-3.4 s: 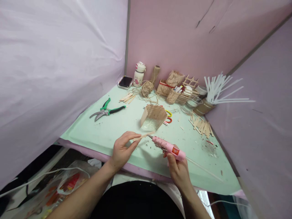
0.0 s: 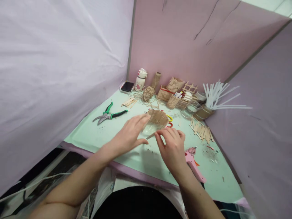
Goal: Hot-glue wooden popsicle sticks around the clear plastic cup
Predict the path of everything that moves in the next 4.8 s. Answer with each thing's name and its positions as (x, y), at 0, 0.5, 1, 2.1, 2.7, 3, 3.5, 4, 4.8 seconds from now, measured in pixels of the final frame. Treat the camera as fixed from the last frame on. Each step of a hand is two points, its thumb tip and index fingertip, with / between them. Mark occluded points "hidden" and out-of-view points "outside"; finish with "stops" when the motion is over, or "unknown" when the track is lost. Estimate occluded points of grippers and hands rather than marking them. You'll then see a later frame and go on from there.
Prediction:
left hand: (146, 136)/(152, 119) (145, 122)/(147, 124) (151, 126)/(152, 128) (151, 125)/(151, 127) (150, 125)/(151, 128) (153, 126)/(151, 128) (153, 126)/(152, 128) (153, 126)/(151, 128) (153, 127)/(155, 128)
right hand: (156, 132)/(156, 136) (158, 126)/(157, 129) (161, 129)/(161, 131) (159, 125)/(158, 127) (159, 124)/(159, 126) (158, 125)/(159, 126) (152, 132)/(157, 122) stops

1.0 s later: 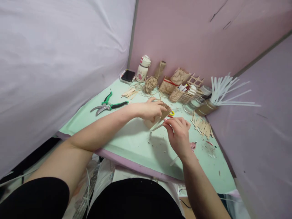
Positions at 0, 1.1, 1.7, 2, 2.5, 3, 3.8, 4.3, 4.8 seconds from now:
left hand: (153, 119)/(154, 121) (152, 118)/(152, 121) (152, 118)/(152, 121) (155, 120)/(153, 122) (155, 120)/(154, 122) (155, 120)/(153, 121) (155, 121)/(157, 122) (158, 121)/(155, 123) (159, 121)/(155, 123)
right hand: (164, 123)/(164, 125) (162, 119)/(161, 121) (162, 118)/(161, 120) (161, 119)/(161, 120) (154, 125)/(160, 115) (154, 125)/(160, 116) (155, 126)/(161, 114) (157, 124)/(160, 116) (155, 126)/(159, 116)

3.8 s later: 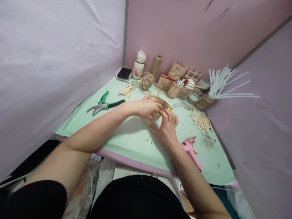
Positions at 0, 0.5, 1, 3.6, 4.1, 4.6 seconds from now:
right hand: (154, 123)/(159, 111) (155, 121)/(157, 113) (153, 123)/(157, 113) (154, 121)/(157, 114) (156, 123)/(161, 110) (161, 126)/(171, 112)

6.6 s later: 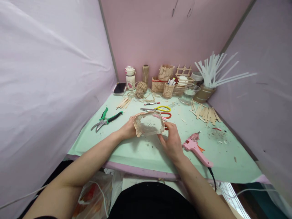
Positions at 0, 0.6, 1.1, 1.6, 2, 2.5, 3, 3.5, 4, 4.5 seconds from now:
clear plastic cup covered with popsicle sticks: (149, 123) (151, 122) (155, 121) stops
wooden popsicle stick: (139, 134) (143, 128) (149, 129) (150, 130) (150, 130) (144, 132) stops
left hand: (150, 131)/(153, 115) (147, 137)/(147, 119) (150, 139)/(146, 120) (147, 137)/(146, 121) stops
right hand: (160, 132)/(161, 122) (158, 133)/(160, 123) (158, 132)/(162, 120) (154, 130)/(158, 119) (150, 131)/(149, 117) (149, 126)/(151, 127) (149, 125)/(151, 129) (150, 125)/(151, 129) (149, 126)/(151, 129) (149, 126)/(151, 126)

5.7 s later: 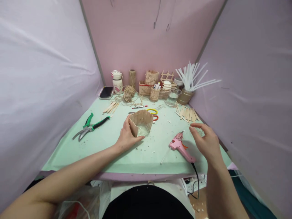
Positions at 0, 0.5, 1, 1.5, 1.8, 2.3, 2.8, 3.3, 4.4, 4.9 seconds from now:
wooden popsicle stick: hidden hidden hidden hidden (182, 117) (189, 121) (157, 135) (138, 143) (137, 151) (138, 151)
left hand: (143, 137)/(129, 114) (141, 137)/(133, 114) (139, 135)/(133, 114) (130, 124)/(127, 111) (126, 120)/(125, 111) (123, 117)/(125, 114) (136, 138)/(135, 131) (131, 140)/(132, 140) (138, 151)/(139, 150) (135, 151)/(137, 150)
right hand: (191, 127)/(190, 126) (197, 128)/(197, 128) (205, 126)/(202, 126) (183, 118)/(185, 117) (181, 118)/(183, 116) (193, 122)/(195, 125) (169, 138)/(168, 140) (150, 149)/(148, 150) (146, 149)/(144, 153) (149, 147)/(149, 152)

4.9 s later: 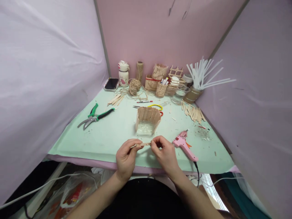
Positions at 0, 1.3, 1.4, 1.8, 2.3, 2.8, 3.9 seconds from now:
pink hot glue gun: (183, 145) (166, 153) (158, 158) (148, 165) stops
wooden popsicle stick: (142, 145) (133, 146) stops
left hand: (139, 144)/(141, 143) (127, 149)/(128, 146) stops
right hand: (153, 142)/(153, 147) (165, 160)/(161, 159) (158, 162)/(154, 162) (150, 167)/(147, 163) (149, 167)/(150, 170) stops

